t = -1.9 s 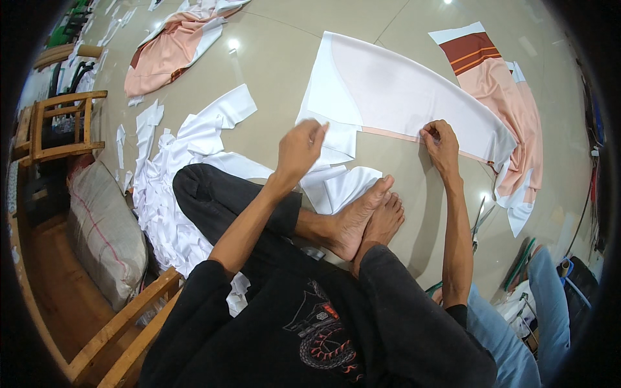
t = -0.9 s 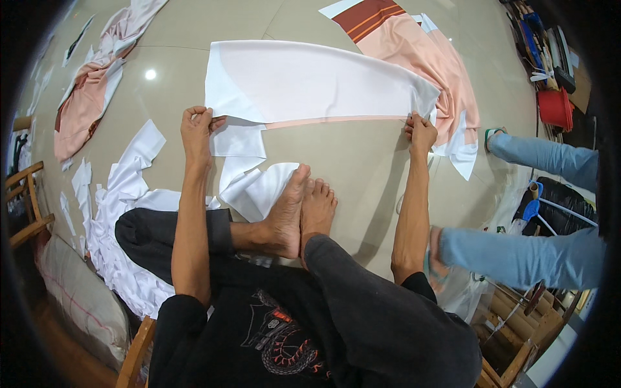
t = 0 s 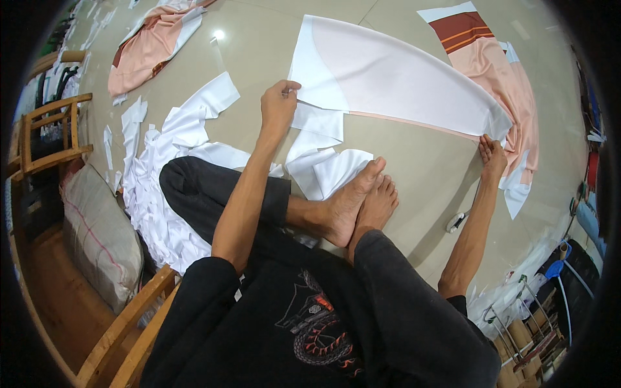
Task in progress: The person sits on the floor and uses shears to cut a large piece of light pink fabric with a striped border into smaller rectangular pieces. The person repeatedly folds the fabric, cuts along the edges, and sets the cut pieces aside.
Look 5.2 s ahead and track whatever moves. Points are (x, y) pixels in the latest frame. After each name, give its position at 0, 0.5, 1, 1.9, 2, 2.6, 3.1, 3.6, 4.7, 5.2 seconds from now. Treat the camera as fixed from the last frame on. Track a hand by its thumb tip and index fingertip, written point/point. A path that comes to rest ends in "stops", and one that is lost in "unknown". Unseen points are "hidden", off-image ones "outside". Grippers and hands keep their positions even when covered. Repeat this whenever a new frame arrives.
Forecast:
light pink fabric panel with striped border: (393, 80) (395, 79) (389, 79) (406, 90) (405, 89) (387, 79) (386, 79) (386, 78) (415, 93) (439, 107)
left hand: (294, 91)/(299, 88) (295, 97)/(300, 93) (291, 95)/(297, 90) (289, 87)/(294, 84) (288, 87)/(293, 84) (291, 93)/(295, 88) (288, 96)/(292, 91) (287, 96)/(293, 93) (399, 75)/(392, 45) (415, 85)/(408, 54)
right hand: (495, 140)/(490, 139) (498, 141)/(492, 140) (491, 141)/(485, 142) (488, 141)/(485, 146) (488, 140)/(486, 144) (469, 123)/(476, 119) (470, 131)/(466, 124) (470, 129)/(467, 123) (476, 141)/(491, 131) (488, 160)/(497, 155)

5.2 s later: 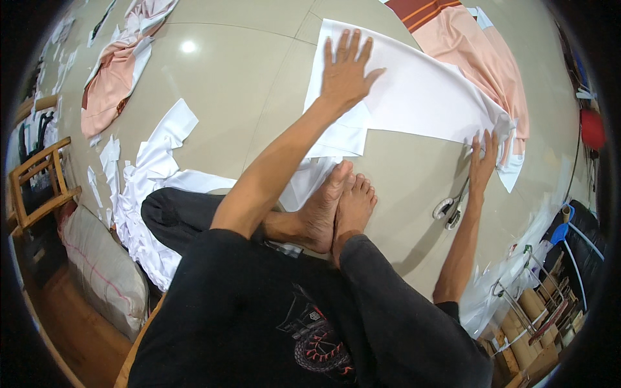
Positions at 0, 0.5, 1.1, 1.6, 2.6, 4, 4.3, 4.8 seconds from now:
shears with white-wrapped handle: (453, 205) (463, 215) (449, 218) (390, 177) (385, 165) (368, 128) (364, 124) (360, 113)
left hand: (383, 72)/(370, 40) (329, 98)/(313, 76) (326, 100)/(304, 77) (350, 118)/(331, 85) (350, 119)/(331, 86) unknown
right hand: (477, 141)/(486, 134) (450, 222)/(460, 217) (437, 225)/(457, 207) (392, 187)/(390, 165) (385, 176)/(387, 155) (375, 140)/(376, 122) (373, 137)/(374, 119) (368, 125)/(369, 109)

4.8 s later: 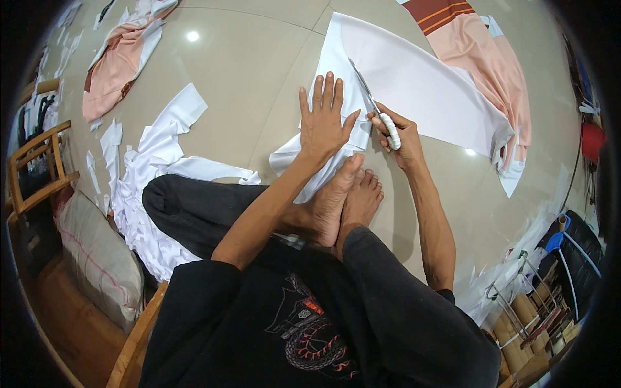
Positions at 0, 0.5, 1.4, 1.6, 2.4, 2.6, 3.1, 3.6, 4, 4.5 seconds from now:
shears with white-wrapped handle: (375, 107) (368, 96) (357, 83) (355, 75) (342, 53) (341, 53) (343, 46) (340, 43) (364, 59) (455, 153)
white fabric offcut: hidden hidden hidden hidden (313, 150) (313, 150) (313, 150) (310, 148) (327, 149) (148, 171)
right hand: (373, 120)/(374, 105) (364, 109)/(366, 96) (351, 93)/(355, 82) (348, 84)/(352, 75) (333, 60)/(340, 53) (331, 61)/(337, 53) (333, 50)/(339, 43) (329, 46)/(337, 39) (363, 62)/(359, 53) (449, 163)/(457, 153)

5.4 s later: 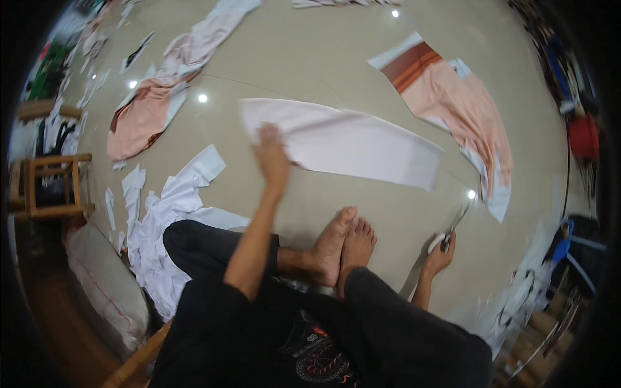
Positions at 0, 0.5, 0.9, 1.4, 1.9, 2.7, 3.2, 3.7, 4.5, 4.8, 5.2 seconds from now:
light pink fabric panel with striped border: (340, 143) (317, 139) (360, 150) (311, 6) stops
light pink fabric panel with striped border: (451, 105) (451, 105) (451, 105) (451, 105) (416, 113) (330, 136) (332, 125) (305, 130) (294, 115) (298, 134) (300, 143)
shears with white-wrapped handle: (450, 230) (449, 232) (450, 234) (448, 231) (449, 242) (446, 228) (450, 238) (430, 212) (466, 109) (389, 186) (446, 203)
left hand: (285, 144)/(278, 126) (317, 141)/(277, 124) (342, 131)/(339, 132) (416, 78)/(417, 49) (353, 118)/(338, 94) (386, 165)/(394, 145) (290, 123)/(289, 99) (276, 135)/(266, 112) (278, 113)/(263, 94) (269, 144)/(255, 125) (266, 169)/(259, 145)
right hand: (443, 239)/(455, 233) (442, 238)/(454, 232) (440, 240)/(453, 233) (436, 239)/(451, 231) (438, 254)/(453, 241) (437, 242)/(451, 228) (443, 251)/(455, 242) (419, 216)/(434, 206) (446, 116)/(453, 110) (386, 198)/(397, 187) (438, 212)/(448, 203)

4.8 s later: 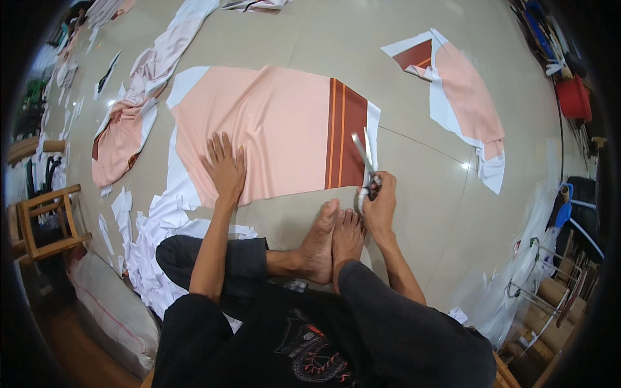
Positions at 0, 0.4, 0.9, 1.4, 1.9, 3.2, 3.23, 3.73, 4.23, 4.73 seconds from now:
light pink fabric panel with striped border: (270, 134) (272, 143) (279, 146) (269, 151) (307, 128) (311, 151) (312, 153) (320, 146) (321, 146) (326, 146)
shears with white-wrapped handle: (370, 173) (434, 180) (429, 218) stops
left hand: (241, 149)/(224, 133) (242, 175)/(231, 153) (192, 112)/(185, 99) (200, 97)/(196, 95) (210, 56)/(208, 50) (192, 162)/(191, 156) (190, 158)/(188, 151) (195, 170)/(189, 156) (196, 172)/(191, 157) (232, 153)/(226, 136)
right hand: (368, 185)/(379, 172) (427, 191)/(437, 180) (427, 186)/(433, 174) (371, 118)/(375, 111) (447, 119)/(450, 113) (424, 160)/(425, 153) (426, 156)/(427, 147) (425, 160)/(427, 144) (425, 167)/(426, 146) (438, 188)/(442, 179)

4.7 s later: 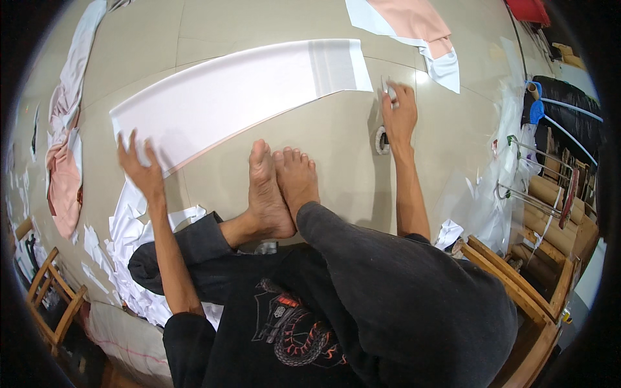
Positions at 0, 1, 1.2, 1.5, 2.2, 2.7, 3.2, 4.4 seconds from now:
light pink fabric panel with striped border: (241, 92) (207, 109) (213, 108) stops
shears with white-wrapped handle: (384, 131) (387, 130) (389, 128) (389, 128) (389, 128) (389, 128) (373, 143) (341, 129)
left hand: (148, 142)/(137, 130) (291, 92)/(284, 60) (304, 86)/(294, 55) unknown
right hand: (384, 96)/(386, 85) (377, 148)/(378, 144) (365, 134)/(366, 131) (345, 100)/(351, 99) (343, 89)/(348, 92) (381, 127)/(388, 125) (373, 173)/(381, 142) (340, 144)/(342, 124)

